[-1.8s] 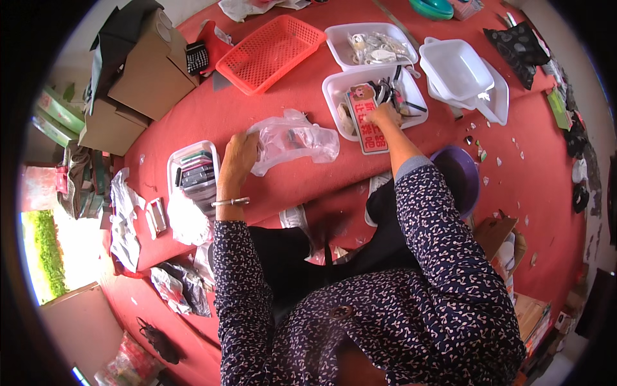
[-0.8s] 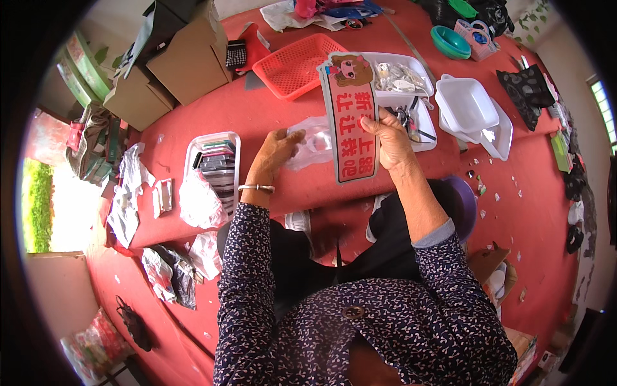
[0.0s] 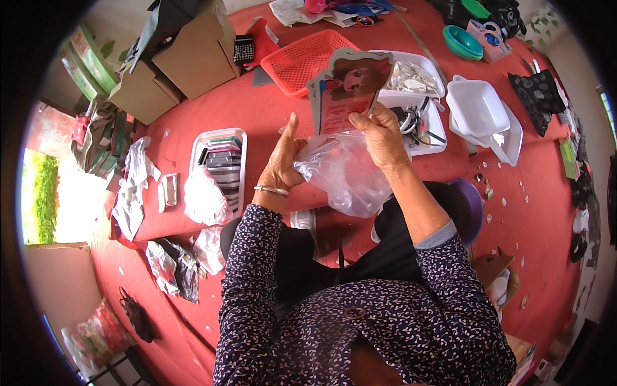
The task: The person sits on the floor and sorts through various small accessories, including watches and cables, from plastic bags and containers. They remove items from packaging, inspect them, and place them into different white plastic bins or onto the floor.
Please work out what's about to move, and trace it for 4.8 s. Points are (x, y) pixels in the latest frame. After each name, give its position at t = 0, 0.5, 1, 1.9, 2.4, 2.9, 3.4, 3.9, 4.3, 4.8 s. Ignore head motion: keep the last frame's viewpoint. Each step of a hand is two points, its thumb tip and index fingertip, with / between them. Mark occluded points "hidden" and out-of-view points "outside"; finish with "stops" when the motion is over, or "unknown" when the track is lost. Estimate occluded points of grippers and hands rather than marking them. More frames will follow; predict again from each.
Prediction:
stack of red cartoon sign stickers: (347, 95) (402, 90) (354, 96) (300, 108) (322, 107) (324, 136) (312, 125) (309, 146) (307, 151) (308, 153)
translucent plastic bag: (345, 174) (347, 165) (316, 148) (292, 134) (305, 142) (334, 118) (318, 148) (316, 156) (334, 158) (320, 158)
left hand: (294, 114)/(332, 138) (312, 145)/(321, 144) (295, 127)/(308, 126) (255, 86)/(262, 91) (272, 100)/(273, 101) (311, 88)/(325, 86) (300, 114)/(306, 122) (283, 116)/(290, 116) (288, 127)/(278, 130) (267, 132)/(268, 134)
right hand: (353, 116)/(350, 106) (416, 102)/(416, 79) (357, 112)/(354, 107) (323, 133)/(315, 127) (338, 136)/(328, 121) (324, 146)/(323, 137) (320, 146)/(311, 131) (330, 167)/(328, 158) (329, 167)/(326, 161) (325, 160)/(321, 156)

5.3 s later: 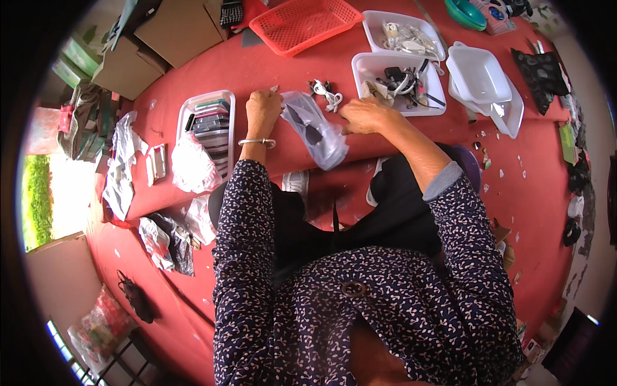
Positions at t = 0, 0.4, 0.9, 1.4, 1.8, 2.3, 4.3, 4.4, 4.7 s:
stack of red cartoon sign stickers: (311, 129) (312, 133) (297, 124) hidden hidden hidden hidden hidden hidden
translucent plastic bag: (314, 130) (313, 131) (300, 125) (326, 119) (318, 123) (312, 123) (337, 137) (339, 136) (329, 128)
left hand: (277, 95)/(279, 101) (282, 89)/(287, 97) (260, 86)/(265, 92) (310, 106)/(313, 85) (300, 104)/(298, 89) (285, 77)/(290, 84) (332, 77)/(332, 58) (330, 74)/(330, 56) (320, 69)/(318, 51)
right hand: (346, 130)/(352, 121) (297, 171)/(286, 155) (321, 149)/(317, 144) (308, 103)/(306, 97) (302, 96)/(297, 91) (295, 100)/(299, 95) (321, 105)/(321, 110) (323, 106)/(323, 110) (319, 115)/(311, 110)

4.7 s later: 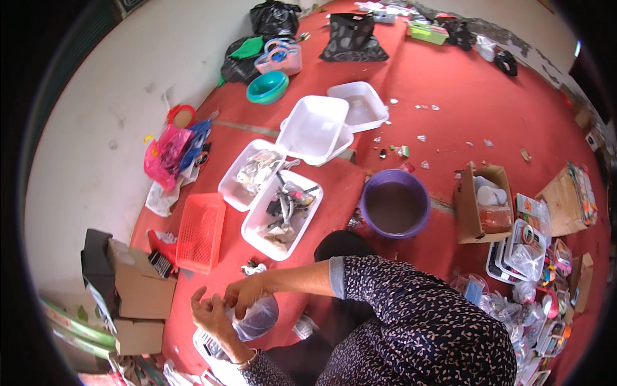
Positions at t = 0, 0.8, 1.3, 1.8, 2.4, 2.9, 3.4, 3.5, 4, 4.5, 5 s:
translucent plastic bag: (255, 317) (241, 299) (245, 307) (245, 310) (241, 311) (248, 306) (246, 308) (248, 306) (252, 309) (234, 303) (248, 312)
left hand: (217, 295)/(206, 286) (222, 297)/(216, 290) (229, 301)/(229, 294) (221, 304)/(228, 301) (225, 306)/(233, 309) (227, 305)/(230, 307) (226, 307)/(232, 311) (228, 308)/(234, 310) (229, 308)/(236, 307) (217, 314)/(225, 312) (231, 304)/(233, 300)
right hand: (242, 317)/(236, 318) (219, 290)/(233, 294) (217, 296)/(220, 296) (224, 303)/(218, 294) (228, 300)/(223, 301) (227, 300)/(222, 300) (230, 308)/(222, 306) (227, 309)/(222, 307) (219, 300)/(227, 302) (219, 281)/(228, 278) (214, 301)/(226, 297)

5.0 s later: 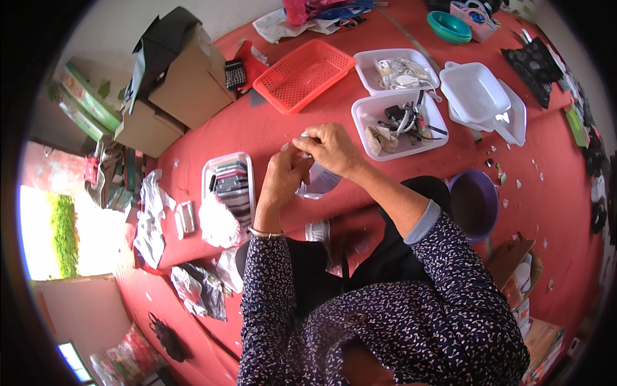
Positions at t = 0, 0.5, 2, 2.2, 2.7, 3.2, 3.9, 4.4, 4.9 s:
translucent plastic bag: (318, 179) (301, 176) (307, 173) (306, 180) (315, 169) (314, 173) (300, 187) (308, 180) (310, 179)
left hand: (306, 158)/(310, 155) (281, 144)/(290, 149) (279, 147)/(277, 131) (278, 142)/(272, 129) (300, 149)/(302, 151) (299, 150)/(300, 155) (296, 153)/(299, 157) (297, 150)/(298, 155) (302, 152)/(301, 155)
right hand: (296, 140)/(310, 147) (298, 160)/(291, 156) (301, 150)/(300, 149) (301, 156)/(300, 157) (300, 142)/(303, 146) (305, 150)/(305, 140) (305, 152)/(298, 150) (303, 148)/(300, 146) (310, 153)/(303, 142)

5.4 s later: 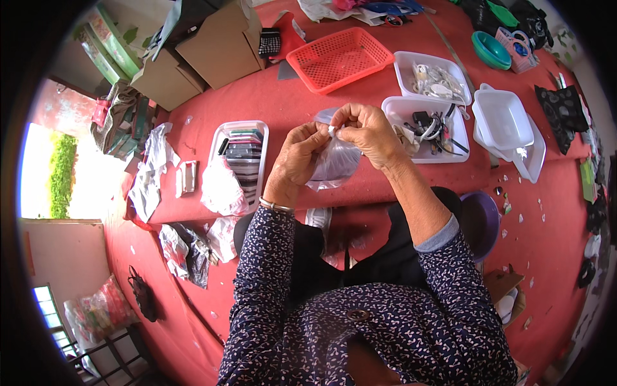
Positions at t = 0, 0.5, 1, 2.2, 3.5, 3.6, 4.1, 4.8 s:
stack of red cartoon sign stickers: hidden hidden hidden hidden (341, 113) (319, 117) (314, 121) (326, 122)
translucent plastic bag: (335, 159) (329, 166) (330, 167) (309, 139) (331, 114) (319, 116) (318, 121) (331, 122)
left hand: (325, 127)/(331, 131) (321, 123)/(323, 129) (311, 120)/(316, 127) (285, 135)/(292, 112) (295, 120)/(313, 108) (288, 116)/(312, 108) (305, 120)/(314, 116) (320, 129)/(330, 126)
right hand: (339, 133)/(335, 125) (331, 130)/(330, 128) (334, 126)/(331, 128) (335, 117)/(309, 123) (356, 122)/(355, 107) (346, 147)/(342, 136) (337, 134)/(336, 138) (345, 113)/(344, 119)

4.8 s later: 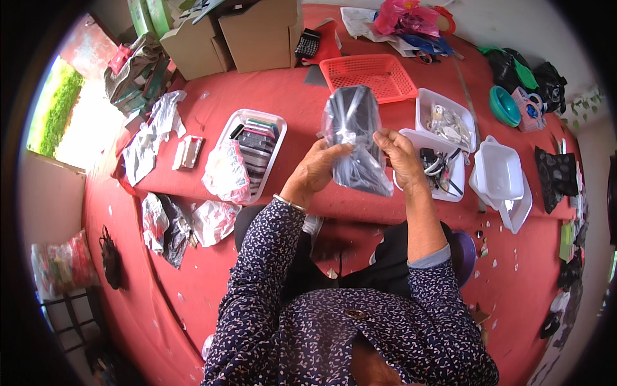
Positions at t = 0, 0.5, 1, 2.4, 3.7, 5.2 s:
stack of red cartoon sign stickers: (357, 140) (331, 128) (221, 164) hidden hidden hidden
translucent plastic bag: (357, 140) (337, 124) (223, 163) (245, 154) (251, 164) (251, 164)
crumpled beige cloth: (409, 172) (409, 172) (409, 172) (409, 172) (409, 172) (415, 193)
left hand: (352, 144)/(358, 144) (318, 153)/(324, 150) (213, 185)/(216, 183) (236, 172)/(236, 165) (363, 198)/(362, 194) (373, 231)/(370, 229)
right hand: (376, 136)/(371, 141) (379, 131)/(372, 134) (361, 150)/(358, 155) (363, 156)/(363, 158) (429, 188)/(428, 188) (414, 168)/(411, 176)

